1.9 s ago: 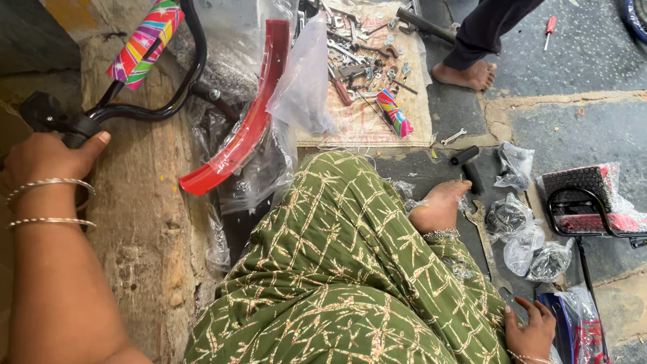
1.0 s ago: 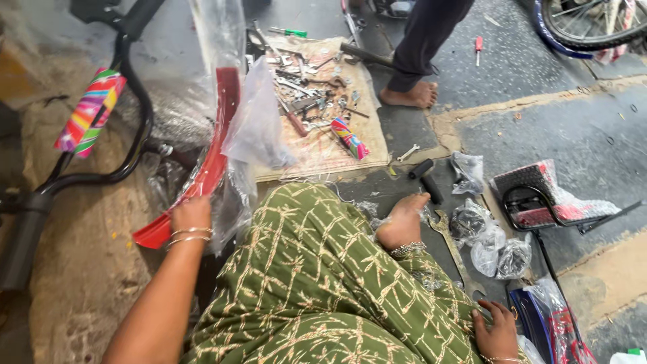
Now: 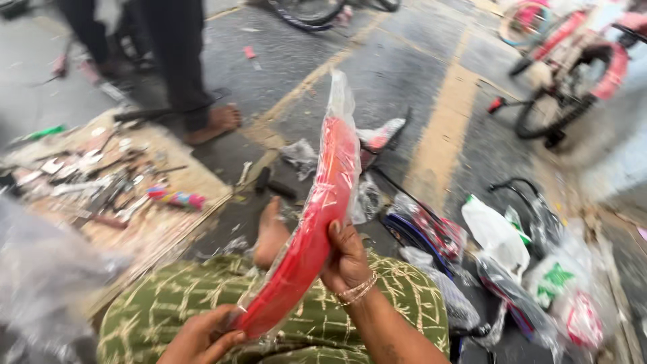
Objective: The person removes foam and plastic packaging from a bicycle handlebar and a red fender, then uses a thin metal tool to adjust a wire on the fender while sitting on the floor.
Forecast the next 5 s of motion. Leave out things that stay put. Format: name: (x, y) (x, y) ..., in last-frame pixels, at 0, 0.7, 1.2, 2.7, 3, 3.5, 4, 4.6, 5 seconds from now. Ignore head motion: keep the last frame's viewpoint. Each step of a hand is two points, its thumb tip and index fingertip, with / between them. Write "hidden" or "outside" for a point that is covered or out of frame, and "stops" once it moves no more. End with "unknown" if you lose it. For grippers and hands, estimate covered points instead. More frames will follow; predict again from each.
red fender in plastic wrap: (321, 220) (333, 214) (316, 227) (308, 246) (312, 248) (334, 249) (314, 256) (282, 257) (247, 246)
left hand: (241, 336)/(246, 316) (223, 306)/(226, 283) (240, 283)/(241, 261) (192, 313)/(200, 308) (189, 295)/(168, 282) (298, 313)/(290, 299) (297, 306)/(303, 297) (280, 289)/(284, 282) (251, 278)/(254, 268)
right hand: (341, 223)/(327, 206) (364, 203)/(353, 190) (358, 209)/(350, 197) (346, 224)/(330, 216) (356, 221)/(347, 214) (359, 226)/(346, 221) (342, 218)/(329, 217) (287, 299)/(282, 278) (331, 250)/(329, 241)

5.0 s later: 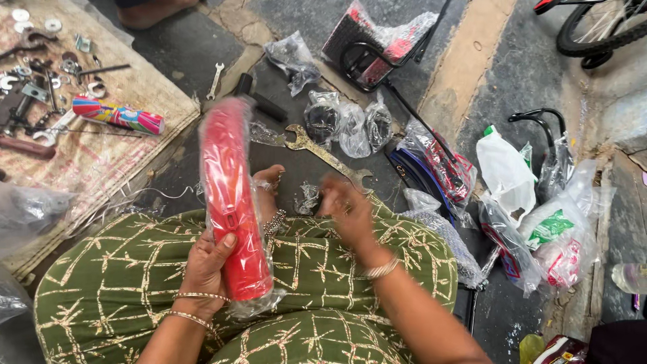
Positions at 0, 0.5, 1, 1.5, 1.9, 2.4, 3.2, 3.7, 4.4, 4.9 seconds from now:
red fender in plastic wrap: (229, 197) (244, 203) (262, 196) (264, 191) (266, 195) (260, 209) (266, 197) (264, 202) (269, 207) (284, 210)
thin metal spoke: (103, 132) (103, 132) (103, 132) (98, 134) (103, 133) (165, 162) (327, 237) (316, 235) (315, 232) (305, 243)
left hand: (235, 237)/(238, 219) (255, 247)/(258, 234) (229, 219)/(216, 201) (139, 164)/(138, 134) (141, 149)/(142, 148) (230, 216)/(234, 210) (271, 219)/(262, 205) (275, 245)/(267, 211) (278, 250)/(273, 221) (288, 253)/(281, 221)
right hand: (332, 199)/(332, 188) (328, 180)/(332, 170) (281, 226)/(272, 213) (283, 223)/(275, 213) (282, 225)/(272, 212) (282, 225)/(293, 191) (357, 250)/(345, 233) (353, 245)/(343, 231) (356, 235)/(340, 225) (325, 246)/(319, 241)

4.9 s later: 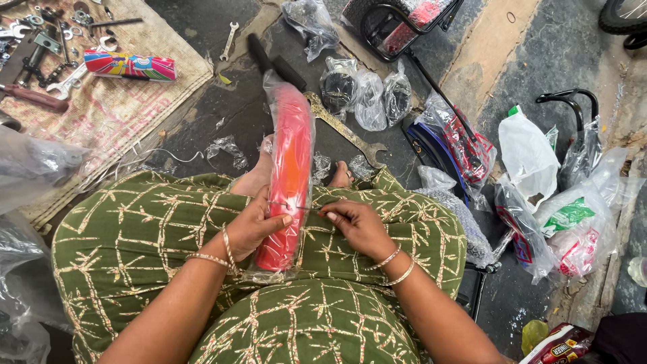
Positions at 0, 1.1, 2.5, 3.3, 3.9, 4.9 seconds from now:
red fender in plastic wrap: (291, 174) (292, 178) (303, 181) stops
thin metal spoke: (311, 209) (304, 210) (314, 220) (315, 220) (347, 222) (321, 215)
left hand: (293, 219)/(287, 186) (292, 219)/(291, 188) (298, 226)/(297, 185) (306, 229)/(304, 188) (299, 222)/(300, 182) (301, 217)/(299, 181)
right hand: (330, 216)/(324, 209) (334, 227)/(321, 212) (337, 232)/(329, 222) (331, 222)/(328, 217) (338, 225)/(345, 218) (312, 220)/(319, 218)

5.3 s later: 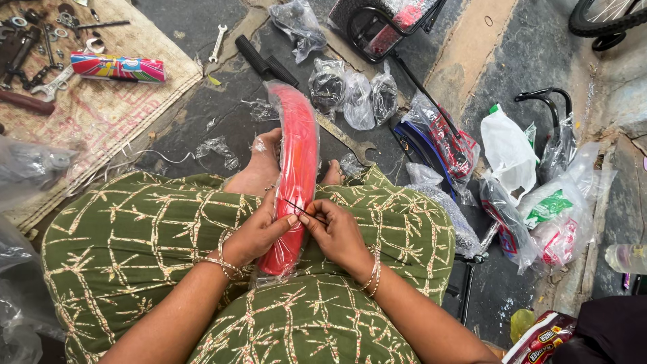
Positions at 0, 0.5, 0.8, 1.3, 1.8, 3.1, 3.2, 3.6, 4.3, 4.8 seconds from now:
red fender in plastic wrap: (297, 177) (296, 177) (295, 174) (297, 167) (301, 168) (307, 186) stops
thin metal spoke: (305, 212) (327, 192) (315, 212) (301, 217) (308, 209) (311, 212) (313, 213) (315, 215) (317, 219) (323, 227)
left hand: (293, 219)/(291, 186) (292, 219)/(287, 186) (293, 216)/(290, 185) (292, 217)/(292, 186) (297, 217)/(298, 186) (303, 229)/(302, 194) (303, 228)/(300, 191) (303, 232)/(301, 199) (304, 231)/(300, 194) (307, 229)/(303, 192)
right hand: (302, 219)/(307, 215) (321, 203)/(328, 201) (306, 220)/(308, 208) (308, 222)/(311, 208) (310, 215)/(317, 208) (312, 221)/(313, 208) (311, 221)/(313, 211) (320, 207)/(323, 196) (314, 220)/(316, 214) (316, 221)/(315, 209)

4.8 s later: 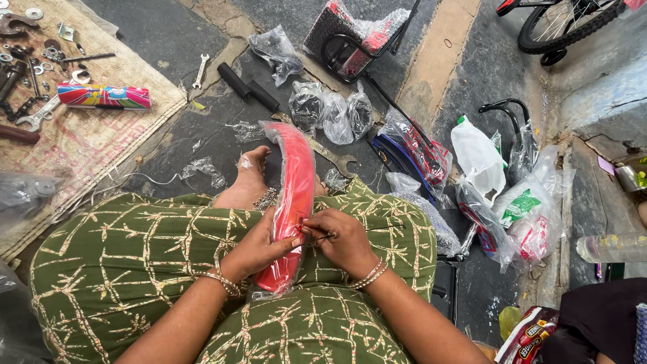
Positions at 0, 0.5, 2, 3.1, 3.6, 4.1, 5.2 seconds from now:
red fender in plastic wrap: (294, 202) (300, 197) (286, 209) (273, 189) (272, 186) (272, 186) (284, 190)
thin metal spoke: (315, 240) (309, 232) hidden (99, 153) stops
brown-handled screwdriver: (16, 134) (16, 134) (16, 134) (16, 134) outside (33, 156) (349, 232)
left hand: (299, 241)/(292, 206) (298, 245)/(293, 207) (287, 233)/(287, 195) (278, 229)/(263, 203) (57, 141)/(21, 138) (31, 141)/(15, 138) (279, 211)/(281, 205)
right hand: (306, 232)/(304, 221) (302, 226)/(309, 221) (309, 207)/(311, 189) (215, 187)/(201, 153) (318, 218)/(317, 188) (326, 209)/(324, 180) (357, 251)/(354, 229)

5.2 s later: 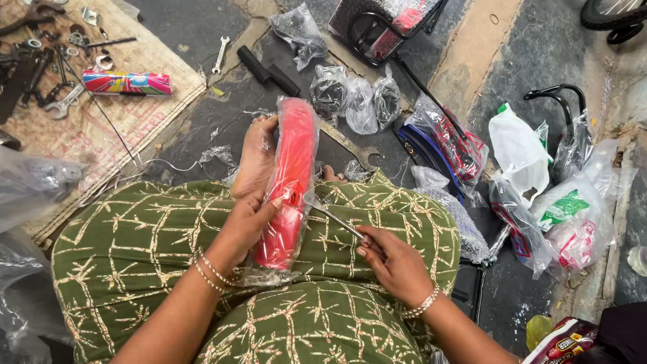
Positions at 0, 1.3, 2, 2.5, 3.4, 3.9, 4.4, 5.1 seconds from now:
brown-handled screwdriver: (354, 232) (352, 226) (351, 224) (350, 223) (334, 216) (331, 219) (313, 230) (310, 216)
left hand: (282, 204)/(286, 198) (281, 219)/(283, 193) (282, 220)/(284, 193) (283, 220)/(284, 193) (274, 217)/(283, 194) (277, 226)/(283, 200) (283, 231)/(289, 201) (286, 225)/(288, 195)
right hand: (360, 253)/(360, 229) (363, 241)/(358, 219) (365, 239)/(358, 216) (363, 237)/(355, 212) (343, 225)/(342, 210) (339, 226)/(341, 215) (321, 236)/(327, 238) (316, 220)/(322, 213)

